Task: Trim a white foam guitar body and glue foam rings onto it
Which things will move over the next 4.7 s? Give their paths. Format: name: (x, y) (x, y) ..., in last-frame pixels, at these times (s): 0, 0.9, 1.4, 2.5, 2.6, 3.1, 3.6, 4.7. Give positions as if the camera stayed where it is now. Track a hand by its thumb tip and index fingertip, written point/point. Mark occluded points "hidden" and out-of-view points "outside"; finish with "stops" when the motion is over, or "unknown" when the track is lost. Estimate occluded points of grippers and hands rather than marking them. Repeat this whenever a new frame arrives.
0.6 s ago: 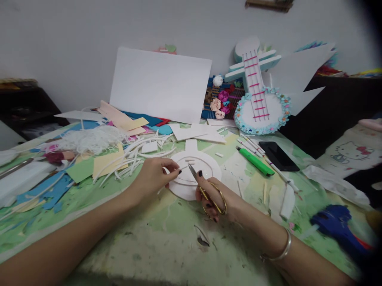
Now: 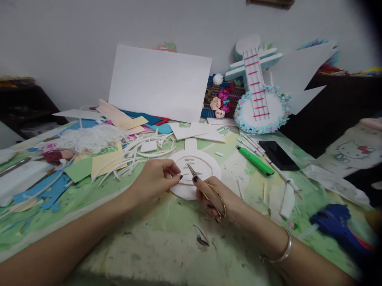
gold-handled scissors: (207, 193) (207, 193) (207, 191) (232, 170) (236, 169) (247, 162) (244, 163) (257, 159)
left hand: (182, 176)/(180, 177) (187, 174)/(185, 176) (180, 164)/(180, 166) (183, 159)/(183, 160) (184, 159)/(184, 161) (187, 142)/(191, 142) (186, 152)/(187, 153) (215, 153)/(220, 154)
right hand: (193, 176)/(200, 200) (190, 177)/(199, 200) (196, 172)/(198, 200) (224, 153)/(221, 173) (229, 151)/(226, 170) (243, 146)/(237, 162) (238, 148)/(233, 164) (254, 142)/(248, 157)

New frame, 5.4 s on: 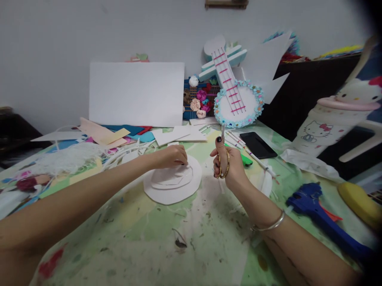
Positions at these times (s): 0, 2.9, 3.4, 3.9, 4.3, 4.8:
gold-handled scissors: (223, 155) (216, 157) (214, 157) (208, 163) stops
long white foam strip: hidden hidden hidden hidden (99, 180) (80, 174)
right hand: (216, 139)/(214, 154) (209, 145)/(209, 160) (207, 147)/(208, 162) (197, 156)/(204, 164) (195, 165)/(203, 164) (197, 164)/(204, 162)

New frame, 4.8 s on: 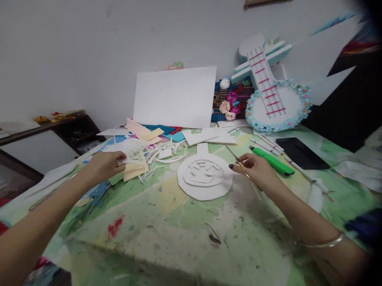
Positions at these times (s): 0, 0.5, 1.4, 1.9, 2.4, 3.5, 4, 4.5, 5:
gold-handled scissors: (244, 168) (229, 172) (226, 171) (214, 172) (218, 170) (211, 167) (210, 167) (218, 166) (223, 164)
long white foam strip: (132, 163) (185, 156) (214, 165) (203, 167) (202, 162) (206, 165) (204, 167) (202, 164) (205, 161)
left hand: (125, 164)/(124, 159) (179, 152)/(184, 152) (208, 161)/(210, 163) (194, 159)/(200, 161) (194, 157)/(199, 155) (201, 161)/(205, 166) (201, 161)/(205, 164) (200, 159)/(203, 161) (199, 160)/(205, 158)
right hand: (231, 166)/(238, 165) (228, 176)/(228, 171) (226, 176)/(227, 169) (221, 174)/(221, 174) (222, 174)/(224, 169) (216, 168)/(214, 164) (214, 170)/(213, 164) (222, 169)/(224, 164) (227, 169)/(230, 163)

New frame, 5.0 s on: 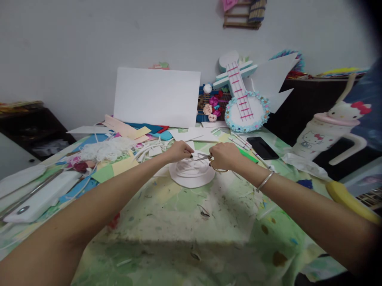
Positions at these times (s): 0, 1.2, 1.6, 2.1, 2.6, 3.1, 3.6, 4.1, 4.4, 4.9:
gold-handled scissors: (209, 158) (206, 158) (228, 165) (229, 162) (232, 167) stops
left hand: (189, 156)/(194, 154) (192, 153)/(193, 151) (193, 155)/(194, 155) (190, 157)/(193, 157) (194, 162)/(199, 163) (190, 158)/(194, 159) (190, 162)/(194, 164) (186, 159)/(191, 159) (179, 168)/(179, 167) (180, 167)/(180, 168)
right hand: (212, 162)/(214, 158) (209, 162)/(211, 156) (231, 170)/(235, 167) (234, 169)/(232, 168) (222, 166)/(218, 166) (208, 162)/(202, 162) (201, 163)/(198, 164) (215, 178)/(210, 178) (217, 182)/(212, 185) (209, 163)/(206, 162)

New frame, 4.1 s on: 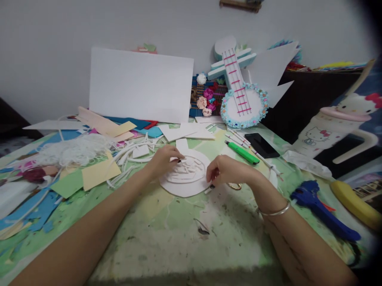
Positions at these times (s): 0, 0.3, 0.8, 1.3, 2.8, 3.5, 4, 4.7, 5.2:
gold-handled scissors: (235, 184) (235, 184) (235, 184) (235, 184) (235, 184) (235, 184) (235, 184) (232, 171) (231, 166)
left hand: (179, 160)/(184, 160) (170, 172)/(170, 170) (171, 170)/(171, 171) (166, 166)/(169, 166) (170, 173)/(174, 172) (173, 174)/(180, 178) (176, 169)/(180, 172) (139, 144)/(136, 147) (179, 149)/(178, 151)
right hand: (213, 183)/(208, 183) (216, 187)/(211, 191) (206, 164)/(202, 163) (202, 168)/(195, 170) (202, 166)/(197, 166) (202, 166)/(196, 167) (210, 159)/(206, 160) (234, 172)/(234, 168) (228, 166)/(231, 165)

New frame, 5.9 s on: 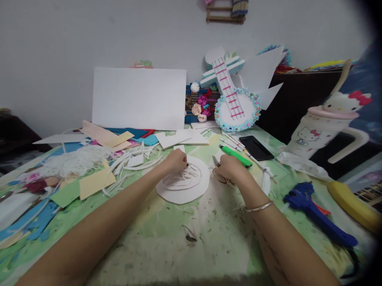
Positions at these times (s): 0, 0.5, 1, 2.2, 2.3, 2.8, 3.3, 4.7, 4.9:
gold-handled scissors: (220, 170) (220, 170) (219, 169) (220, 167) (220, 167) (211, 150) (198, 156) (198, 170) (201, 166)
thin white foam strip: hidden hidden hidden hidden hidden (117, 180) (130, 162) (189, 164) (187, 162)
left hand: (183, 164)/(184, 167) (184, 162)/(186, 163) (185, 163)/(190, 166) (186, 166)/(187, 152) (176, 159)/(176, 150) (120, 175)/(119, 176) (132, 162)/(131, 162) (189, 162)/(191, 161) (186, 161)/(187, 161)

